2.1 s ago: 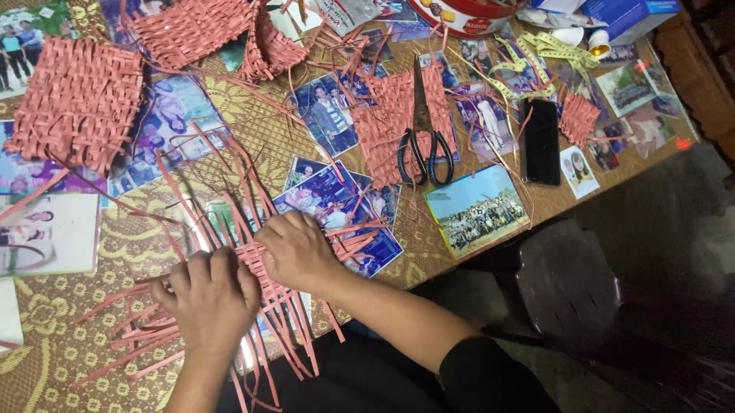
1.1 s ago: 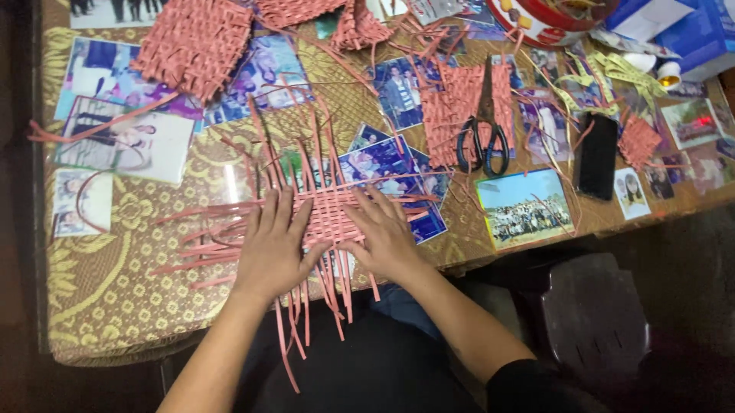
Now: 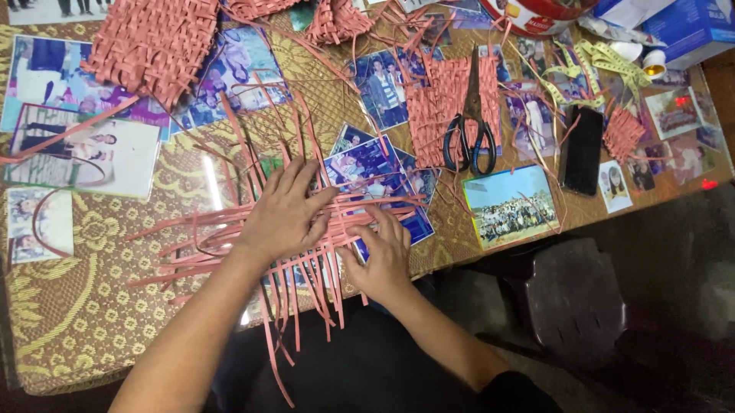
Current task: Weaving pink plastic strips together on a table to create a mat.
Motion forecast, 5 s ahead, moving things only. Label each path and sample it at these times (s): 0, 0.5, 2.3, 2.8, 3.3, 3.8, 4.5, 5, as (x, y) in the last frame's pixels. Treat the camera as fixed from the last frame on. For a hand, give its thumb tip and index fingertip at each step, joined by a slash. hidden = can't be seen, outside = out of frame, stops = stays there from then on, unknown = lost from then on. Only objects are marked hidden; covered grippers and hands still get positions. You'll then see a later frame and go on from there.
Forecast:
right hand: (338, 252)/(348, 234) (349, 248)/(346, 235) (486, 361)/(493, 349) (502, 163)/(498, 160) (401, 249)/(397, 245) (332, 222)/(339, 192) (331, 197)/(333, 187) (333, 198)/(332, 191)

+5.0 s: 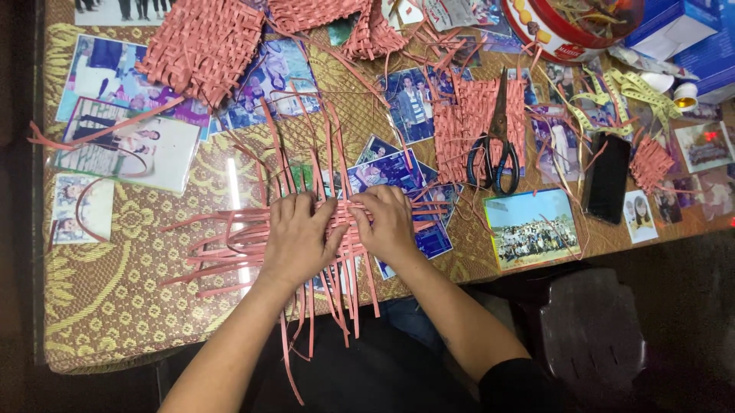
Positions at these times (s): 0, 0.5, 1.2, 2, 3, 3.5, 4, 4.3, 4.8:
left hand: (344, 231)/(332, 205) (345, 231)/(339, 205) (344, 232)/(348, 209) (345, 234)/(356, 213) (335, 223)/(348, 207) (331, 244)/(316, 217) (327, 250)/(313, 220) stops
right hand: (353, 210)/(353, 203) (361, 169)/(355, 168) (366, 256)/(379, 262) (363, 290)/(364, 267) (365, 297)/(360, 269) (517, 180)/(533, 162) (477, 173)/(479, 180) (469, 178)/(477, 166) (504, 183)/(503, 176)

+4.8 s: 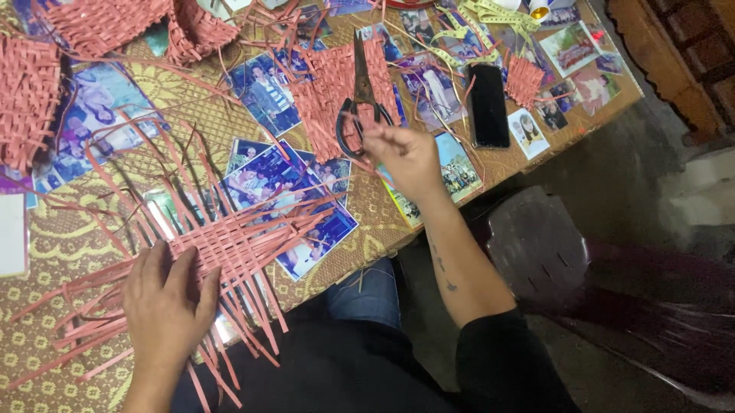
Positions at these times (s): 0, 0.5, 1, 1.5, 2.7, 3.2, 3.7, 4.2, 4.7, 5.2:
unfinished pink woven mat with loose ends: (216, 252) (221, 250) (216, 254) (218, 251) (193, 262) stops
long pink plastic strip: hidden (433, 95) (408, 72) (412, 93) (215, 300) (165, 373) (178, 401) outside outside (194, 394)
left hand: (216, 276)/(191, 249) (215, 277)/(191, 251) (217, 278)/(192, 248) (218, 277)/(193, 247) (200, 312)/(209, 308) (49, 371)/(73, 370) outside outside outside (182, 411)/(222, 380)
right hand: (369, 144)/(365, 138) (438, 79)/(433, 96) (396, 81)/(408, 70) (399, 96)/(418, 107) (239, 312)/(225, 296) (237, 368)/(217, 358) (276, 349)/(265, 347) (285, 379)/(274, 376) (303, 331)/(284, 260) (230, 389)/(246, 391)

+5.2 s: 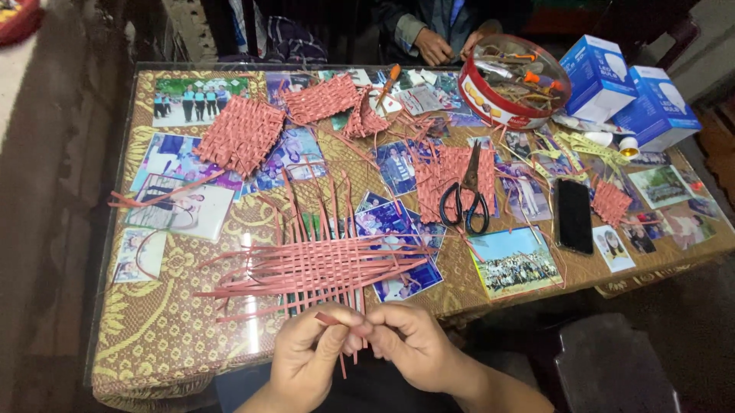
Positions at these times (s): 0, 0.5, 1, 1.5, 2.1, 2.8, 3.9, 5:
long pink plastic strip: (342, 326) (334, 329) (394, 269) (400, 239) (413, 253) (394, 244) (392, 235) (389, 233)
left hand: (342, 327)/(361, 324) (298, 308)/(309, 311) (334, 274)/(340, 263) (349, 249)/(340, 232) (348, 252)/(342, 235) (339, 249)/(330, 231) (329, 235)/(327, 226) (313, 228)/(313, 233)
right hand: (366, 330)/(365, 345) (351, 336)/(348, 327) (397, 283)/(391, 271) (390, 233)/(379, 227) (373, 230)/(368, 232) (356, 226)/(355, 228) (346, 226)/(342, 223) (326, 227)/(324, 227)

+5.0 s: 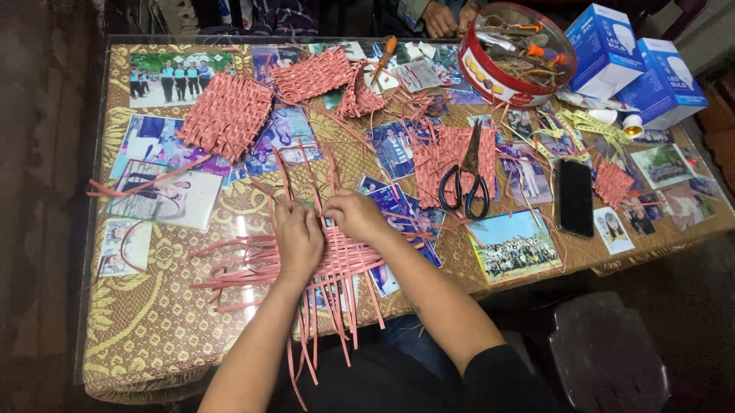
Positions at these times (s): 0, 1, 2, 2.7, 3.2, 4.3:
long pink plastic strip: (390, 218) (390, 214) (377, 215) (365, 205) (364, 211) (364, 216)
left hand: (312, 215)/(311, 220) (320, 228)/(318, 221) (317, 226)/(319, 223) (320, 226)/(315, 229) (313, 226)/(311, 231) (309, 221)/(306, 227)
right hand: (325, 213)/(322, 213) (332, 214)/(331, 213) (333, 214)/(329, 213) (355, 205)/(350, 196) (365, 218)/(363, 211) (360, 208)/(356, 204)

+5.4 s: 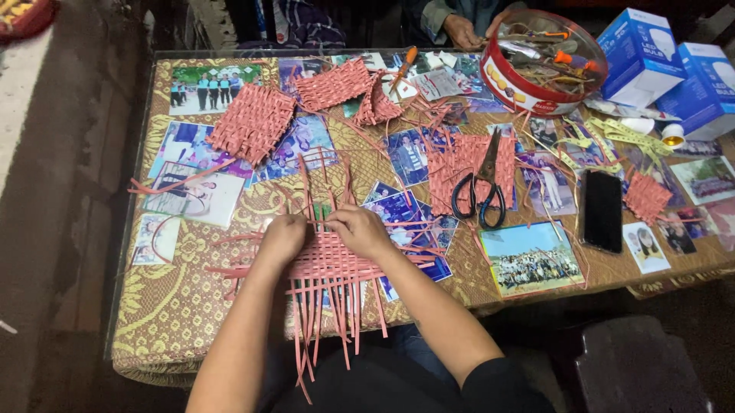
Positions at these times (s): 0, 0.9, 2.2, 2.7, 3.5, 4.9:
long pink plastic strip: (374, 224) (371, 222) (367, 225) (362, 221) (355, 218) (348, 219)
left hand: (308, 219)/(311, 231) (312, 220)/(316, 219) (309, 230)/(305, 229) (300, 229)/(300, 234) (286, 215)/(297, 216) (276, 231)/(277, 223)
right hand: (328, 223)/(324, 224) (329, 223)/(325, 226) (325, 226)/(322, 221) (312, 227)/(308, 222) stops

